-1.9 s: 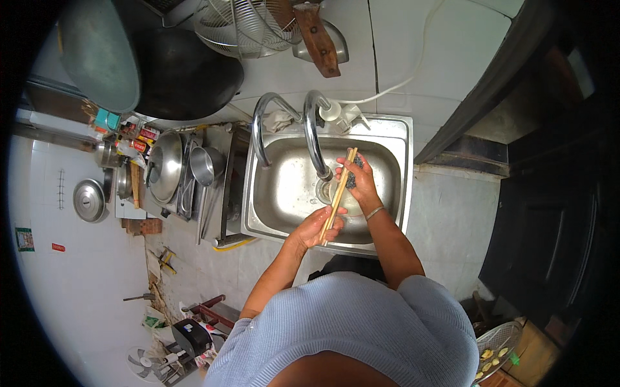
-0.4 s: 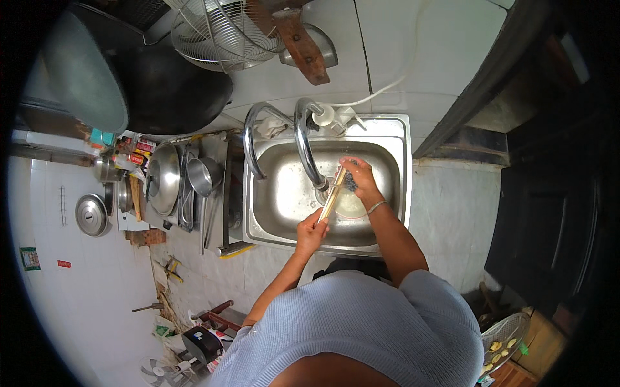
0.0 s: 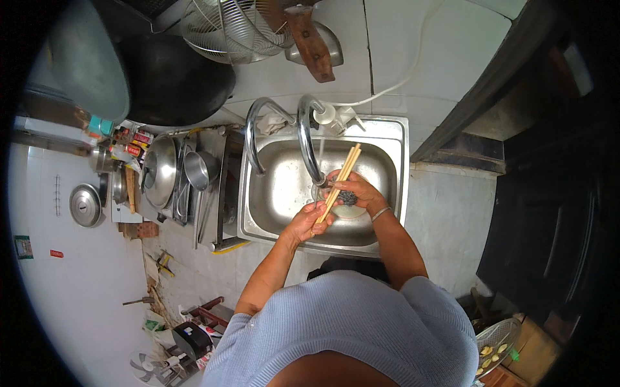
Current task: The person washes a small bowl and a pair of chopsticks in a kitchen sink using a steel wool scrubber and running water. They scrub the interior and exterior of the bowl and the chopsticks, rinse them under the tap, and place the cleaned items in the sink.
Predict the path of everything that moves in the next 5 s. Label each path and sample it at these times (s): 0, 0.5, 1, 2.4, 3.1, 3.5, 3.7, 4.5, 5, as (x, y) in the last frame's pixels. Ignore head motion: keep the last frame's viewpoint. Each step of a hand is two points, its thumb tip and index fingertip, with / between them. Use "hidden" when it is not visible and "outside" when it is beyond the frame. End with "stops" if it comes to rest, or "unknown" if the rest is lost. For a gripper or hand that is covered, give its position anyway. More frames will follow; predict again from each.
bundle of wooden chopsticks: (339, 184) (340, 180) (351, 171) (337, 196) (334, 187) (318, 180) (326, 184) (352, 185) (353, 185)
steel wool scrubber: (347, 197) (351, 183) hidden (355, 210) (365, 222) (374, 224) (355, 222) (353, 203) (352, 204)
left hand: (325, 204)/(337, 205) (325, 193)/(331, 205) (338, 173)/(344, 186) (328, 174)/(338, 169) (328, 166)/(330, 164) (304, 164)/(307, 162) (308, 168)/(313, 166) (297, 179)/(313, 176) (317, 188)/(323, 195)
right hand: (335, 184)/(327, 175) (332, 164)/(336, 168) (339, 170)/(343, 170) (344, 210)/(344, 211) (348, 214)/(348, 220) (360, 213)/(356, 210) (348, 207)/(344, 194) (353, 180)/(350, 177) (346, 182)/(346, 178)

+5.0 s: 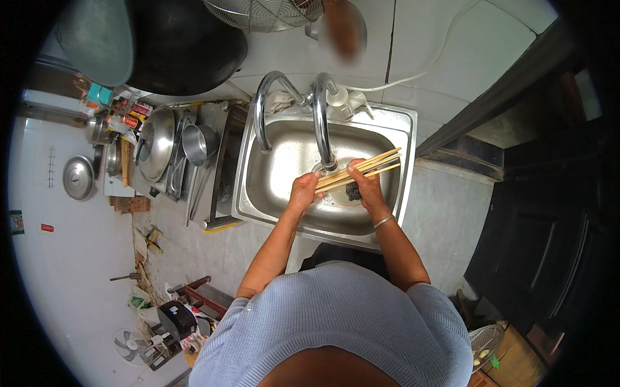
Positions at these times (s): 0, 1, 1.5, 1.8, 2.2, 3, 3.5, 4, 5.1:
bundle of wooden chopsticks: (356, 172) (339, 175) (331, 183) (324, 193) (323, 192) (343, 169) (357, 164) (337, 167) (346, 156)
steel wool scrubber: (354, 192) (344, 195) (353, 178) (335, 204) (358, 172) (356, 177) (363, 183) (353, 180) (355, 179)
left hand: (319, 172)/(325, 179) (334, 191)/(333, 196) (324, 206)/(316, 207) (319, 201)/(323, 213) (315, 200)/(321, 211) (345, 187)/(344, 187) (355, 188)/(353, 183) (343, 188)/(340, 189) (348, 178)/(344, 176)
right hand: (350, 169)/(350, 165) (333, 176)/(331, 170) (354, 150)/(346, 157) (330, 180)/(324, 181) (356, 150)/(348, 151) (344, 158)/(346, 155) (352, 160)/(352, 160) (337, 167)/(332, 161) (354, 182)/(358, 163)

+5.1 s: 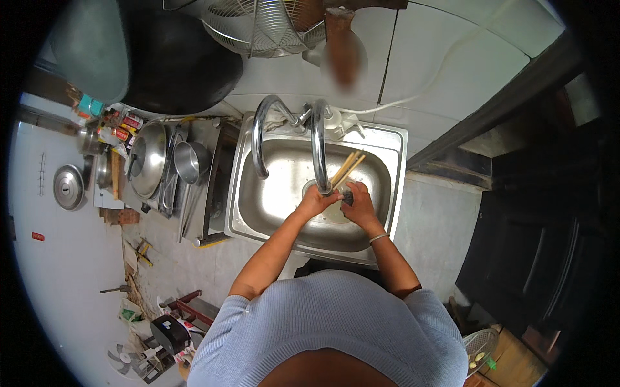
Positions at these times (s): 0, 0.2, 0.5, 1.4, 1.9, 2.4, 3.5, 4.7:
bundle of wooden chopsticks: (339, 175) (340, 177) (335, 190) (318, 198) (345, 188) (353, 186) (288, 201) (155, 283)
steel wool scrubber: (347, 197) (345, 206) (345, 210) hidden hidden hidden hidden hidden
left hand: (341, 196)/(337, 195) (342, 197)/(337, 197) (341, 217)/(335, 216) (300, 193)/(302, 204) (325, 180)/(328, 188) (342, 183)/(346, 188) (288, 223)/(289, 231) (162, 294)/(170, 287)
right hand: (346, 200)/(350, 181) (345, 197)/(345, 177) (332, 172)/(327, 177) (323, 186)/(321, 189) (336, 183)/(337, 186) (349, 172)/(348, 179) (376, 122)/(378, 118) (152, 283)/(155, 282)

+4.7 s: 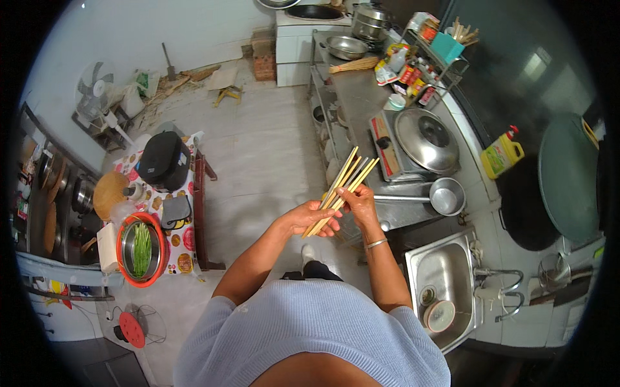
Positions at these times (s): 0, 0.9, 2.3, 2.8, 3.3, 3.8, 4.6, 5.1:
bundle of wooden chopsticks: (340, 193) (406, 235) (456, 311) (461, 309) (456, 315) (468, 324) (449, 294) (447, 285)
left hand: (334, 210)/(339, 215) (393, 237)/(392, 244) (453, 315)/(449, 318) (453, 311)/(447, 313) (446, 316)/(442, 309) (456, 323)/(455, 316) (443, 292)/(443, 283) (438, 286)/(435, 277)
right hand: (340, 188)/(340, 193) (409, 226)/(408, 229) (462, 311)/(460, 304) (478, 309)/(474, 308) (478, 318)/(473, 319) (491, 340)/(486, 339) (465, 295)/(462, 297) (477, 307)/(475, 306)

